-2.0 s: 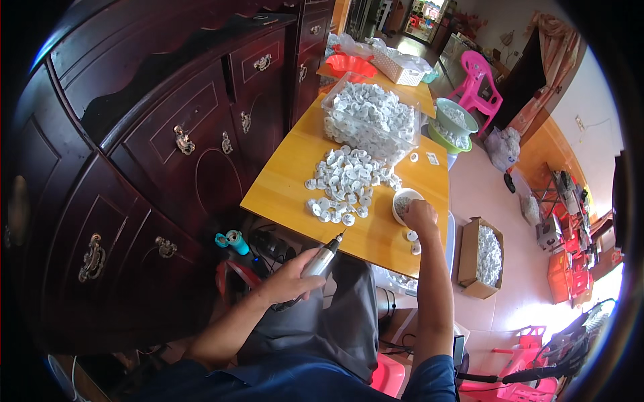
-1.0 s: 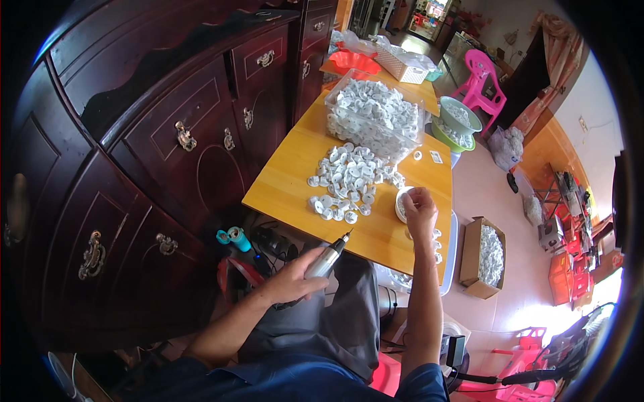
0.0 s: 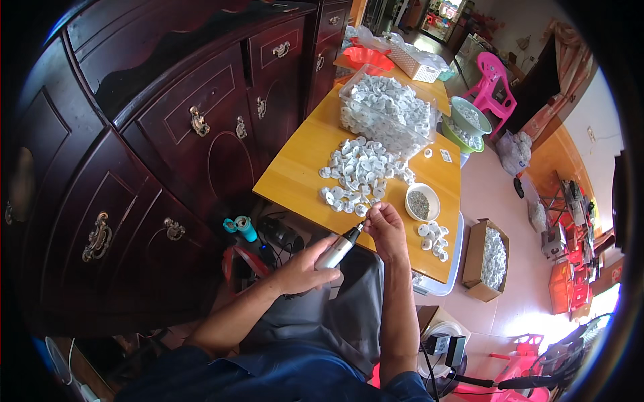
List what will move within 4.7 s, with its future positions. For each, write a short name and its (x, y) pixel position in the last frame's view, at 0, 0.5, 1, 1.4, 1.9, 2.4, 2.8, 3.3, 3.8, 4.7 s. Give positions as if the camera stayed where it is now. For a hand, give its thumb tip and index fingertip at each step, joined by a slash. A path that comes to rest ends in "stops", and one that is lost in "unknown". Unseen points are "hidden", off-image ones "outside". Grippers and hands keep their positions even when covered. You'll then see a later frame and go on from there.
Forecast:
round white plastic cap: (360, 209) (360, 209) (360, 209) (361, 210) (367, 213) (373, 216) (370, 217) (363, 222) stops
left hand: (337, 273)/(341, 240) (337, 274)/(344, 241) (335, 275)/(337, 237) (331, 268)/(329, 232) (333, 269)/(331, 232) unknown
right hand: (375, 207)/(375, 207) (373, 213)/(375, 210) (369, 214)/(367, 209) (364, 211)/(368, 207) (366, 214)/(369, 211) (374, 213)/(375, 208) (367, 216)/(368, 208) (360, 224)/(359, 215) (359, 224)/(359, 215) (359, 227)/(358, 220)

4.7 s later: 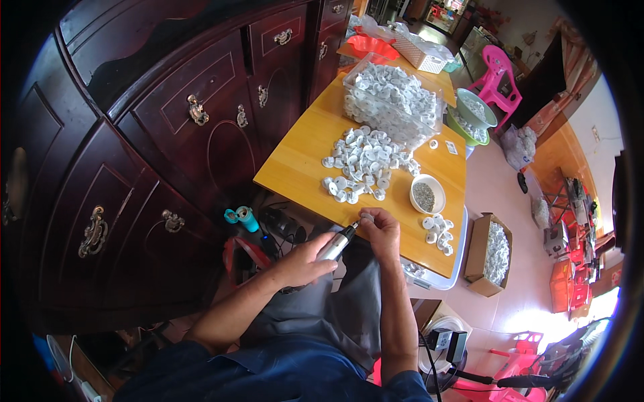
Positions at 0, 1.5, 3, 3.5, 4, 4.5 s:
round white plastic cap: (366, 217) (417, 224) stops
right hand: (362, 218)/(361, 212) (420, 199)/(421, 197) (388, 195)/(386, 194) (374, 204)/(373, 200) (380, 198)/(377, 192) (375, 197)/(382, 189)

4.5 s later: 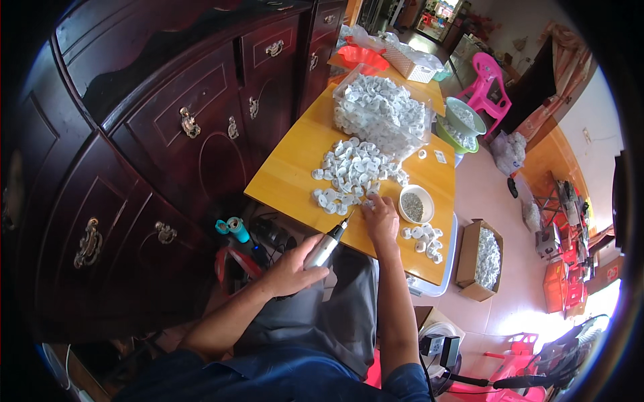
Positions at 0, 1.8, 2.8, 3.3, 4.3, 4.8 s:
round white plastic cap: (368, 204) (358, 227) (358, 226) hidden hidden hidden
right hand: (364, 208)/(371, 199) (353, 228)/(350, 216) (352, 227)/(349, 218) (394, 233)/(395, 225) (414, 204)/(414, 202) (368, 207)/(367, 204)

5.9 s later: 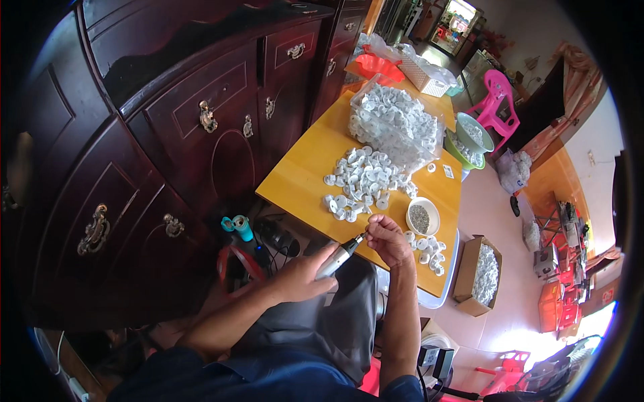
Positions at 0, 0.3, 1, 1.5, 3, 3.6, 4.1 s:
round white plastic cap: hidden hidden (374, 212) (378, 225) (359, 230) (362, 230) hidden
right hand: (372, 225)/(372, 220) (373, 211)/(370, 208) (372, 213)/(377, 214) (365, 221)/(374, 219) (355, 231)/(353, 223) (368, 226)/(363, 225) (371, 224)/(367, 221)

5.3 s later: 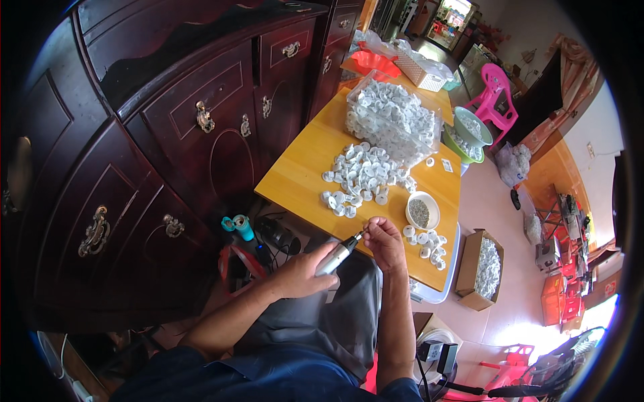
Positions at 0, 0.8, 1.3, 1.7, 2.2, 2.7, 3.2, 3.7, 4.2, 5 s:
round white plastic cap: hidden hidden (375, 224) (373, 223) (366, 224) (362, 227) (362, 228) (363, 230) (360, 231) (410, 245)
right hand: (373, 224)/(372, 221) (372, 227)/(372, 223) (386, 220)/(392, 213) (369, 225)/(372, 215) (362, 226)/(364, 217) (360, 228)/(360, 219) (359, 231)/(360, 221) (360, 235)/(362, 223) (357, 233)/(359, 224) (408, 248)/(415, 237)

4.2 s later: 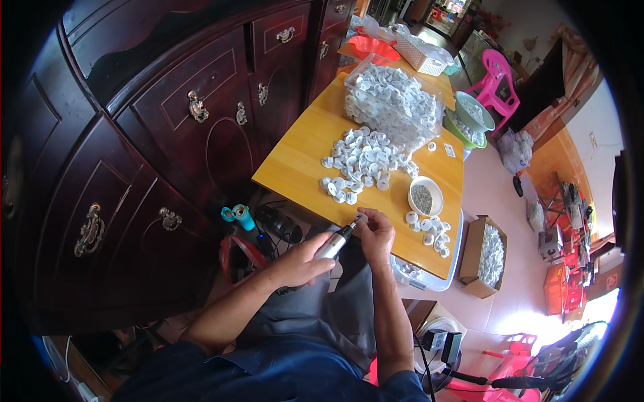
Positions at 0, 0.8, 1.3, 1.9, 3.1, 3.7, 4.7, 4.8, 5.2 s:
round white plastic cap: (361, 218) (413, 231) hidden hidden hidden hidden hidden hidden hidden
right hand: (358, 220)/(360, 211) (411, 234)/(417, 224) (398, 226)/(407, 212) (404, 226)/(421, 213) (411, 216)/(425, 211) (414, 214)/(424, 212) (421, 219)/(428, 211) stops

